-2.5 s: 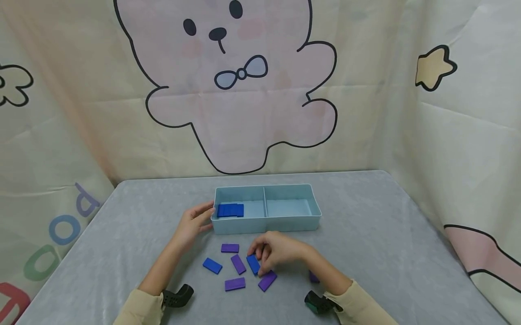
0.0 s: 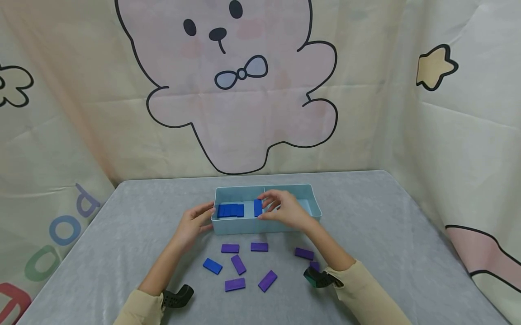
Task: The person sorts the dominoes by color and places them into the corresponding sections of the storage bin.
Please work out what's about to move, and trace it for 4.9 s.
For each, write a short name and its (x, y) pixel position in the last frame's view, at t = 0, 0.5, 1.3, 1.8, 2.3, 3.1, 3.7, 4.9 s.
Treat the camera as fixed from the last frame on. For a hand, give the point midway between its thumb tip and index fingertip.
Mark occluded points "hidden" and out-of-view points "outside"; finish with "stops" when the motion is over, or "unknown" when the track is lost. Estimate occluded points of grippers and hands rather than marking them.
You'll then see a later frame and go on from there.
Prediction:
blue domino: (258, 208) (256, 203) (250, 205) (248, 208) stops
right hand: (261, 210) (259, 205) (252, 207) (250, 211) stops

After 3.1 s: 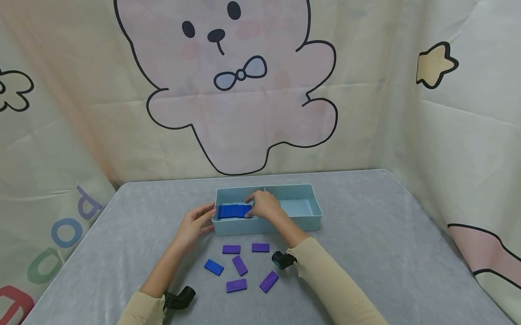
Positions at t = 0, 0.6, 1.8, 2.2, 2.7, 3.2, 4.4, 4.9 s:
right hand: (248, 211) (249, 210) (246, 212) (235, 218) (223, 233) (216, 246) (214, 269) (215, 271)

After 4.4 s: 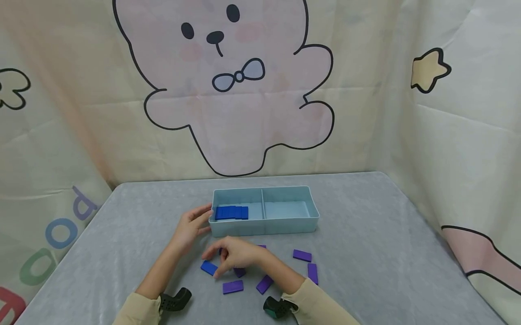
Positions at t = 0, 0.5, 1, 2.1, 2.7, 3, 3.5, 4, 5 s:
blue domino: (209, 268) (210, 268) (211, 269) (220, 248) (228, 236) (232, 231) (240, 219) (249, 207) (255, 205)
right hand: (211, 270) (211, 272) (212, 272) (221, 252) (229, 240) (233, 234) (242, 221) (252, 209) (256, 206)

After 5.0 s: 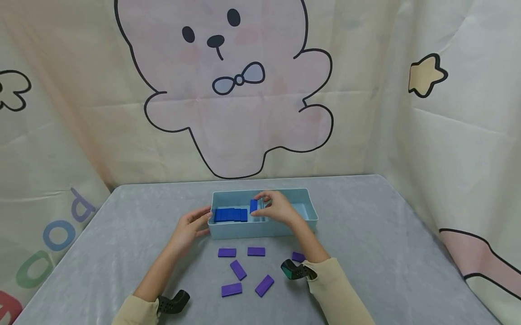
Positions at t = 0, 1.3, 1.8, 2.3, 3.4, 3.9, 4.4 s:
right hand: (256, 209) (252, 211) (254, 208) (260, 205) (288, 195) (300, 192) (312, 191)

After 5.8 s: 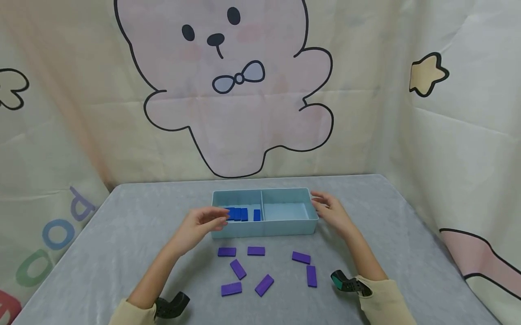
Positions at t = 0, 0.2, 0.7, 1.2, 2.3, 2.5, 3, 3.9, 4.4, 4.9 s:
purple domino: (226, 252) (226, 252) (226, 252) (228, 253) (228, 255) (229, 255) (230, 254) (232, 241) (232, 233) (238, 225)
left hand: (229, 218) (229, 220) (232, 235) (232, 249) (231, 257) (232, 258) (233, 257) (234, 244) (234, 236) (242, 227)

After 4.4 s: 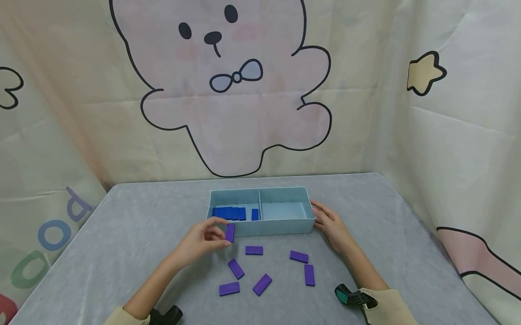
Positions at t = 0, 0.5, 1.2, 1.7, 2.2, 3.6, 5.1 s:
purple domino: (230, 233) (236, 225) (252, 215) (262, 209) (269, 206) (291, 200) (303, 204)
left hand: (232, 236) (240, 227) (254, 217) (264, 210) (273, 208) (296, 200) (307, 205)

